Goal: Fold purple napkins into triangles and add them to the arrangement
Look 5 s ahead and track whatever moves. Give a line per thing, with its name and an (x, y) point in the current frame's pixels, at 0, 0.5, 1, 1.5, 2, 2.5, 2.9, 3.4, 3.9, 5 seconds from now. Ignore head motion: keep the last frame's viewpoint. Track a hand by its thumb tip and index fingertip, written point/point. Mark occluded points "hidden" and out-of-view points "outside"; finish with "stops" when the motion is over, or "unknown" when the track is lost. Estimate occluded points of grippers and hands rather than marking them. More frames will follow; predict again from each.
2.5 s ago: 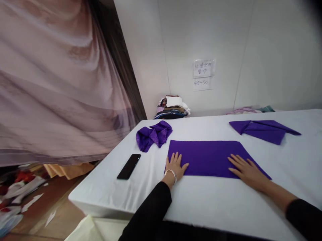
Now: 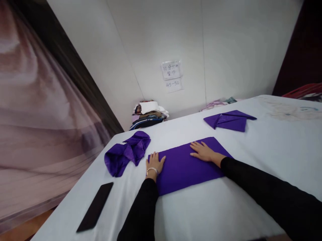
purple napkin: (186, 164) (186, 164) (185, 166) (195, 163) (213, 157) (211, 157) (210, 156) (210, 157) (206, 157) (206, 157)
left hand: (165, 157)/(158, 153) (153, 160)/(147, 157) (151, 172)/(147, 167) (176, 147)/(168, 137) (213, 151)/(208, 143) (208, 169)/(200, 159) unknown
right hand: (191, 154)/(190, 146) (212, 146)/(212, 139) (199, 169)/(195, 157) (201, 160)/(195, 154) (221, 142)/(212, 147) (222, 148)/(219, 137) (222, 148)/(219, 137) (225, 150)/(222, 139) (206, 169)/(202, 158) (180, 159)/(178, 150)

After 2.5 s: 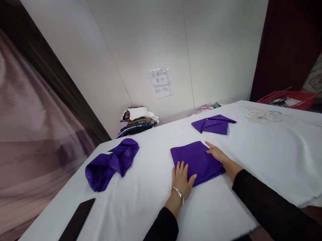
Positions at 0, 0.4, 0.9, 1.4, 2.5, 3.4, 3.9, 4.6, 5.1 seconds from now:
right hand: (207, 152)/(205, 141) (207, 152)/(205, 141) (210, 153)/(207, 143) (193, 174)/(189, 163) (168, 166)/(166, 157) (162, 153)/(162, 146) (158, 162)/(158, 154) (200, 171)/(196, 159) (199, 177)/(195, 163)

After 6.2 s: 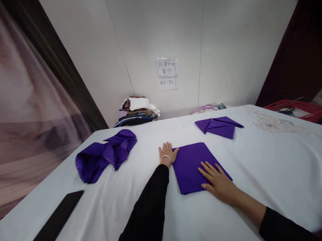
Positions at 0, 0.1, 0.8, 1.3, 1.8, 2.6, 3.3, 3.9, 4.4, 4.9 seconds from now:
purple napkin: (196, 165) (196, 165) (196, 165) (196, 165) (196, 165) (196, 165) (196, 165) (196, 165) (187, 166) (177, 172)
left hand: (178, 148)/(170, 144) (173, 146)/(167, 143) (186, 171)/(180, 160) unknown

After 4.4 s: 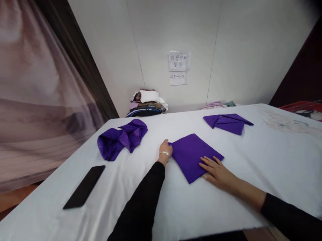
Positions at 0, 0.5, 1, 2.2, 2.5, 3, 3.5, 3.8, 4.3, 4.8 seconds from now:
purple napkin: (194, 155) (185, 158) (183, 159) (184, 159) (185, 162) (183, 158) (183, 156) (187, 159) (190, 162) (190, 162)
left hand: (173, 144)/(170, 141) (171, 162)/(172, 154) (180, 164)/(174, 154) (177, 158)/(172, 149) (204, 189)/(201, 173) (172, 170)/(177, 163) (184, 171)/(188, 170) (170, 168)/(175, 166) (174, 153)/(169, 146) (177, 153)/(169, 147)
right hand: (204, 178)/(198, 165) (178, 189)/(174, 168) (189, 170)/(183, 156) (207, 158)/(206, 155) (213, 167)/(214, 167) (209, 169)/(207, 170) (196, 143)/(195, 142) (212, 158)/(213, 161) (177, 158)/(175, 147) (179, 148)/(177, 140)

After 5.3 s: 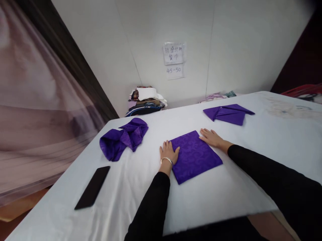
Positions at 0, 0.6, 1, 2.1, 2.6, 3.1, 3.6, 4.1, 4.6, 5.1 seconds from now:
left hand: (178, 147)/(170, 142) (198, 171)/(202, 165) (201, 169)/(201, 168) (204, 167)/(205, 168) (204, 164)/(205, 168) (200, 161)/(204, 164) (200, 161)/(204, 164) (209, 172)/(208, 165) (193, 178)/(184, 162) (181, 157)/(175, 148)
right hand: (200, 138)/(198, 132) (224, 157)/(216, 148) (226, 160)/(217, 151) (224, 161)/(217, 156) (224, 161)/(217, 155) (224, 161)/(217, 155) (224, 161)/(217, 155) (223, 163)/(215, 154) (211, 174)/(202, 159) (190, 165)/(184, 151)

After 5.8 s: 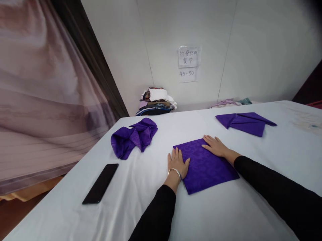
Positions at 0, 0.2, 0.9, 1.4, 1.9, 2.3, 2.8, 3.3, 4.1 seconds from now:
purple napkin: (203, 163) (203, 163) (202, 161) (211, 175) (202, 168) (200, 169) stops
left hand: (189, 158)/(180, 150) (188, 158)/(180, 149) (221, 173)/(224, 174) (216, 200)/(226, 193) (182, 184)/(176, 168) (179, 186)/(176, 172) (174, 187)/(175, 176) (171, 188)/(175, 178) (214, 175)/(203, 159)
right hand: (203, 146)/(202, 138) (215, 148)/(214, 141) (231, 157)/(227, 147) (233, 193)/(225, 186) (202, 158)/(201, 156) (201, 157)/(199, 151) (200, 157)/(200, 150) (200, 156)/(199, 149) (202, 154)/(199, 148)

